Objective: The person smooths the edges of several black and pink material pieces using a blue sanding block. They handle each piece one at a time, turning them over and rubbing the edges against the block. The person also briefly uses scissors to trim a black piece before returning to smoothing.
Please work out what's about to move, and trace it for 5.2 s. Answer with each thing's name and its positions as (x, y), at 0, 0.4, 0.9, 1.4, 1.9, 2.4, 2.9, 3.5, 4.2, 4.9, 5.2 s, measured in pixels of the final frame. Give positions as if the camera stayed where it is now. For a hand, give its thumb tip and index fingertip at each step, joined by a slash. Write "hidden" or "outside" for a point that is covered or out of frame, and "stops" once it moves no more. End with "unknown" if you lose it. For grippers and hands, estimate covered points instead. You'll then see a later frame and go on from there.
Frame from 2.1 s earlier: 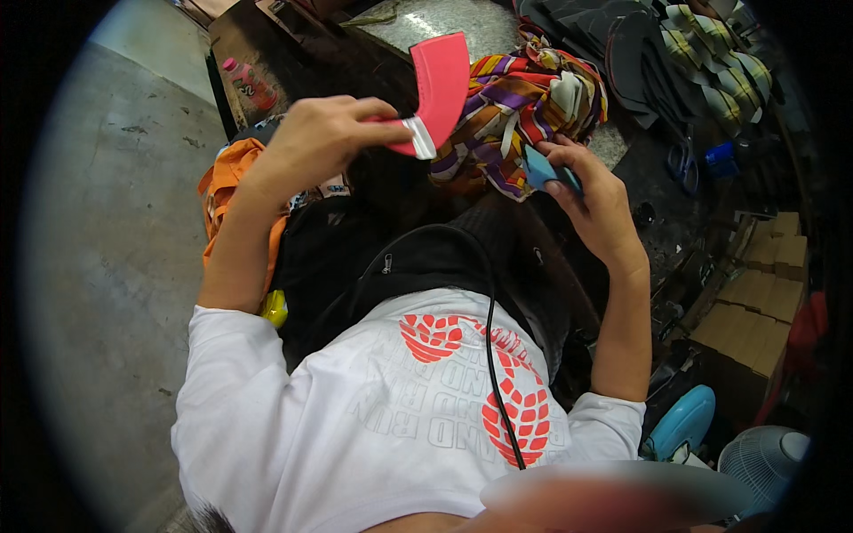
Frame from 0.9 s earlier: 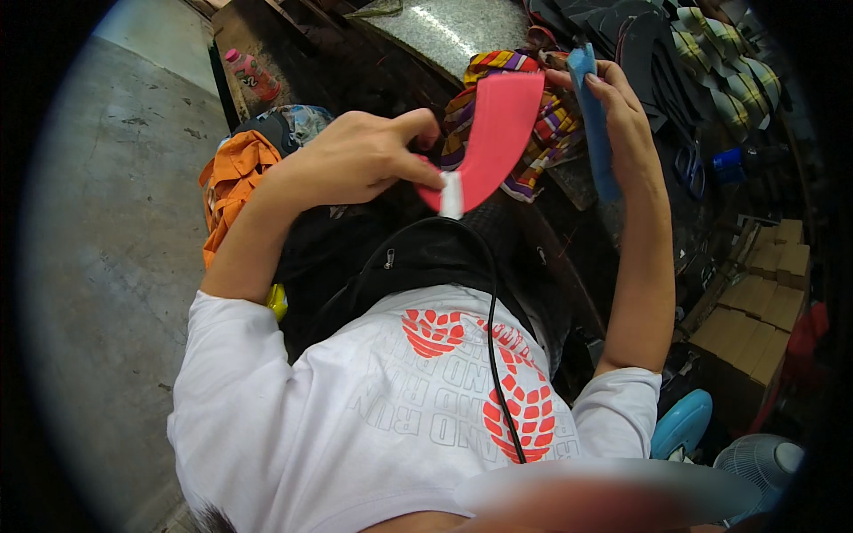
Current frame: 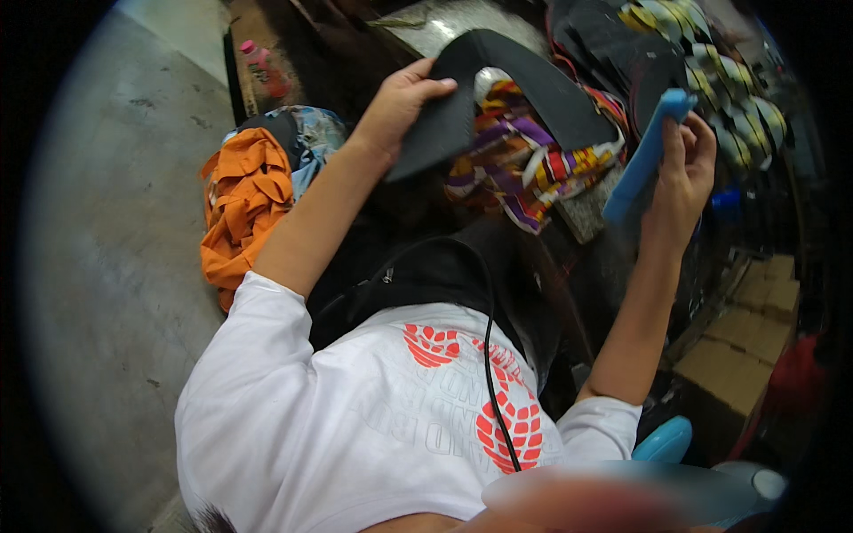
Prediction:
blue sanding block: (648, 155) (583, 104) (643, 160) (660, 218) (656, 241) (662, 260) (658, 305) (667, 353) (673, 283) (673, 244) (652, 282)
black and pink U-shaped piece: (490, 73) (453, 64) (320, 9) (489, 45) (497, 57) (510, 59) stops
black and pink U-shaped piece: (653, 77) (653, 77) (653, 77) (653, 77) (653, 77) (653, 77) (653, 77) (655, 88) (623, 125) (627, 141) (624, 138)
multicolored patterned cloth: (533, 157) (533, 157) (533, 157) (533, 157) (533, 157) (533, 157) (540, 141) (523, 110) stops
left hand: (451, 83)/(464, 66) (456, 41)/(477, 42) outside (464, 63)/(480, 59) (478, 62)/(483, 42) (494, 35)/(468, 6) (577, 101)/(594, 90) (640, 90)/(629, 63) (634, 145)/(630, 147) (629, 171)/(625, 175) (626, 168)/(619, 173)
right hand: (669, 121)/(676, 112) (610, 68)/(630, 67) (678, 142)/(691, 138) (700, 213)/(712, 213) (698, 242)/(710, 239) (707, 261)/(716, 259) (701, 304)/(704, 299) (692, 356)/(701, 351) (667, 288)/(686, 274) (661, 248)/(678, 238) (644, 280)/(662, 266)

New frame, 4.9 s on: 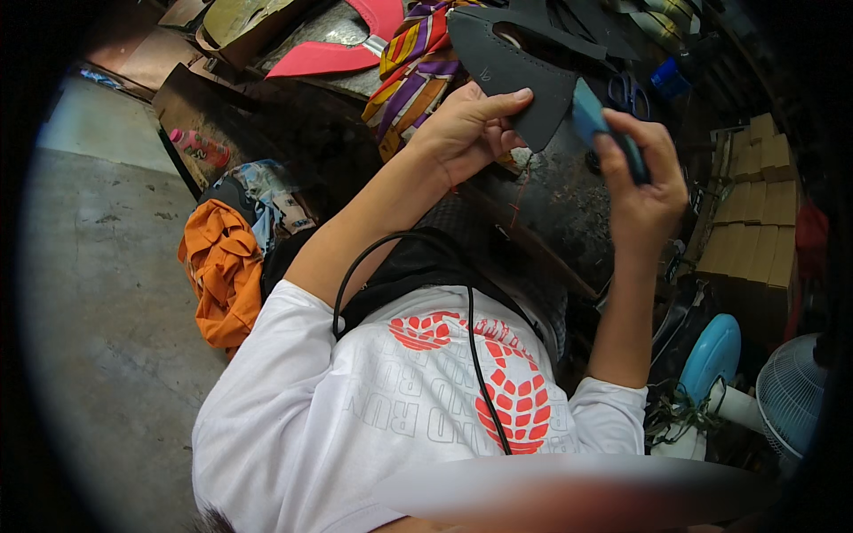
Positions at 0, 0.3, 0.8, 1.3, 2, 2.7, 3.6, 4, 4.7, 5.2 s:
blue sanding block: (606, 129) (599, 178) (661, 203) (656, 189) (656, 141) (642, 100) (654, 170) (651, 197) (592, 125) (661, 183)
black and pink U-shaped piece: (504, 53) (504, 53) (471, 70) (472, 71) (501, 68) (510, 64) (475, 79) (468, 68) (491, 113) (475, 25)
left hand: (528, 82)/(528, 88) (526, 81)/(525, 90) (486, 104)/(476, 79) (466, 69)/(436, 8) (615, 23)/(604, 24) (631, 22)/(626, 38) (503, 46)/(492, 25) (503, 4)/outside (432, 126)/(442, 125) outside
right hand: (596, 140)/(607, 121) (592, 180)/(599, 156) (651, 196)/(652, 181) (629, 167)/(627, 156) (657, 132)/(662, 121) (634, 105)/(647, 94) (652, 159)/(662, 149) (665, 159)/(671, 149) (615, 74)/(613, 69) (695, 145)/(684, 130)

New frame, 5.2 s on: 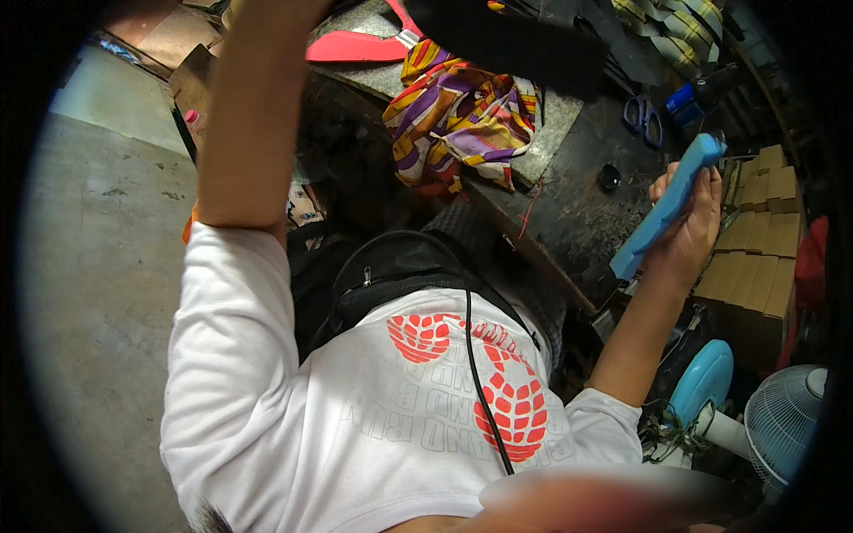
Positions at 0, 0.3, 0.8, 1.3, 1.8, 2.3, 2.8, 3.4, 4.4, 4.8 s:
blue sanding block: (668, 207) (683, 202) (638, 96) (622, 110) (595, 133) (565, 136) (569, 139) (623, 182) (550, 119) (548, 114)
black and pink U-shaped piece: (504, 37) (479, 79) (538, 137) (553, 167) (550, 173) (548, 172) (551, 155) (508, 96) (519, 63) (538, 66)
left hand: outside (479, 20)/(492, 14) (514, 62)/(527, 71) (540, 78)/(548, 91) (546, 81)/(558, 94) (553, 72)/(566, 85) (566, 61)/(580, 74) (481, 48)/(452, 38) (496, 64)/(509, 75) (512, 63)/(526, 82)
right hand: (703, 172)/(694, 156) (717, 169)/(708, 156) (637, 107)/(646, 95) (619, 112)/(628, 99) (594, 135)/(606, 121) (567, 159)/(580, 134) (572, 163)/(574, 136) (644, 152)/(642, 141) (551, 110)/(553, 101) (557, 113)/(557, 94)

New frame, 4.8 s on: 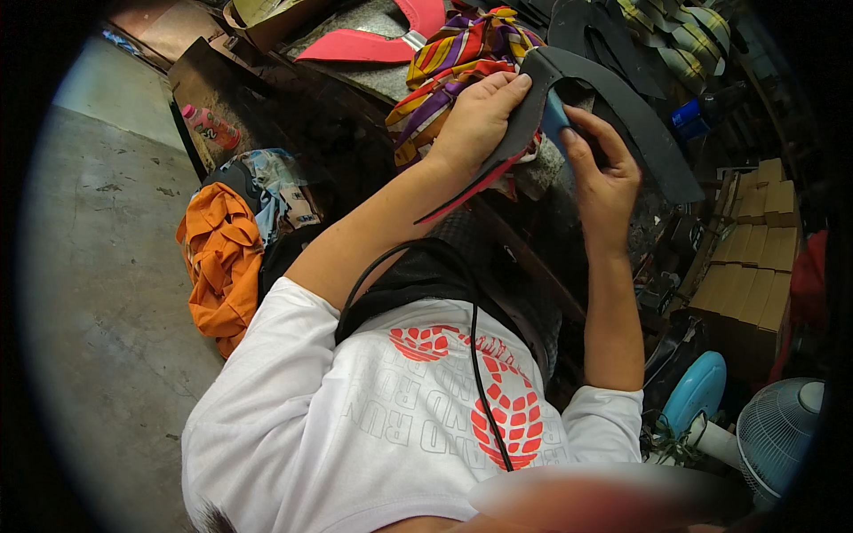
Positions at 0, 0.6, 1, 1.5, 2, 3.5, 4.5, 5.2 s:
blue sanding block: (557, 127) (578, 148) (572, 105) (577, 115) (571, 142) (639, 137) (581, 146) (601, 162)
black and pink U-shaped piece: (549, 76) (520, 68) (537, 45) (536, 50) (525, 55) (519, 176) (360, 9) (389, 23)
left hand: (523, 72)/(536, 92) (497, 66)/(503, 54) (509, 51)/(508, 47) (512, 39)/(512, 32) (505, 27)/(511, 26) (466, 207)/(502, 207) (425, 24)/(443, 13) outside
right hand: (567, 126)/(567, 106) (579, 121)/(575, 104) (575, 101)/(572, 82) (576, 122)/(576, 97) (568, 151)/(569, 122) (666, 96)/(636, 80) (604, 112)/(589, 97) (629, 140)/(617, 126)

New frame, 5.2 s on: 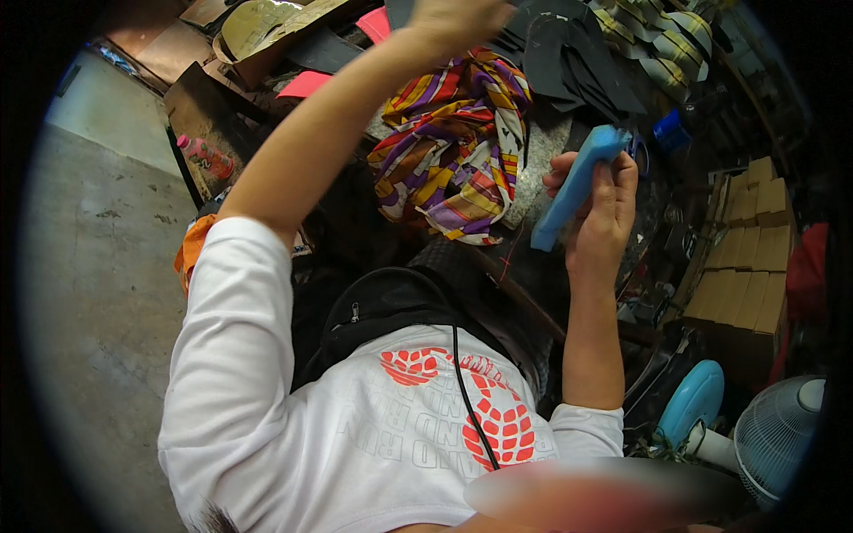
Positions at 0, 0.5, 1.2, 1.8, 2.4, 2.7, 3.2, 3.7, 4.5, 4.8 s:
blue sanding block: (576, 187) (572, 188) (573, 213) (552, 226) (598, 218) (628, 203) (643, 185) (600, 163) (662, 159) (661, 200)
black and pink U-shaped piece: (560, 47) (564, 48) (469, 108) (473, 141) (455, 121) (485, 154) (504, 124) (506, 128) (474, 148) (467, 152)
left hand: (503, 13)/(482, 7) (543, 24)/outside (477, 123)/(481, 99) (493, 163)/(487, 136) (469, 170)/(421, 90) (536, 78)/(530, 47) (591, 67)/(589, 71) (597, 64)/(601, 75) (540, 78)/(544, 64) (507, 100)/(518, 77)
right hand: (602, 162)/(591, 148) (593, 165)/(591, 148) (578, 191)/(580, 171) (547, 224)/(551, 204) (590, 226)/(603, 205) (621, 206)/(635, 191) (644, 185)/(655, 169) (596, 161)/(603, 142) (662, 153)/(670, 142) (666, 195)/(673, 181)

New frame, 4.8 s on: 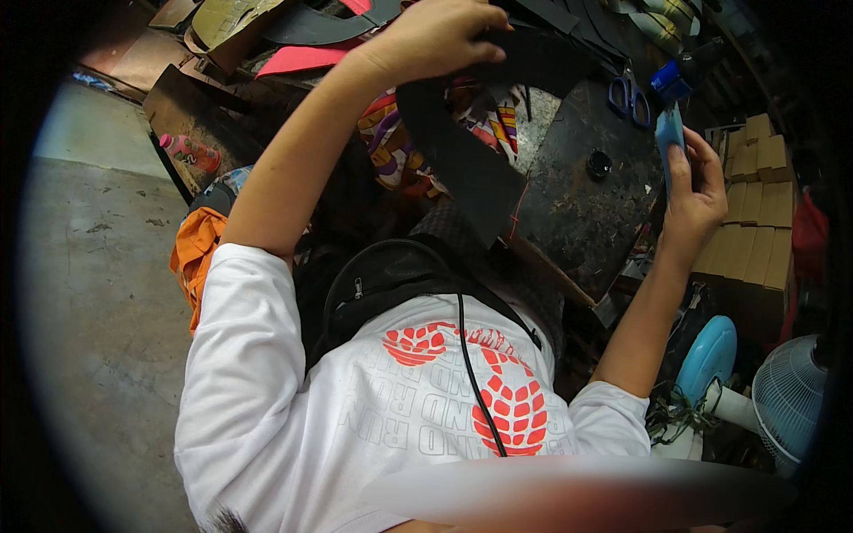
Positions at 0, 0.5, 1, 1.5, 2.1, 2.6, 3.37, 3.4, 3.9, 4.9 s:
blue sanding block: (669, 149) (627, 110) (652, 109) (628, 129) (560, 138) (600, 138) (642, 158) stops
black and pink U-shaped piece: (460, 107) (525, 151) (545, 174) (549, 173) (544, 155) (517, 124) (508, 101) (504, 106) (471, 81) (544, 125)
dark blue-handled scissors: (629, 96) (629, 96) (629, 96) (629, 96) (629, 96) (629, 96) (625, 91) (624, 93) (695, 136) (565, 256)
left hand: (497, 52)/(506, 28) (518, 50)/(530, 61) (549, 77)/(552, 100) (552, 71)/(569, 93) (569, 41)/(582, 61) (541, 5)/(558, 20) (445, 92)/(426, 95) (449, 101)/(430, 100) (418, 72)/(428, 69) (491, 102)/(492, 91)
right hand: (674, 144)/(680, 130) (626, 127)/(642, 112) (648, 115)/(659, 101) (610, 138)/(626, 116) (575, 165)/(577, 136) (604, 143)/(605, 123) (620, 97)/(642, 91) (618, 97)/(639, 91) (686, 163)/(680, 139) (580, 281)/(541, 261)

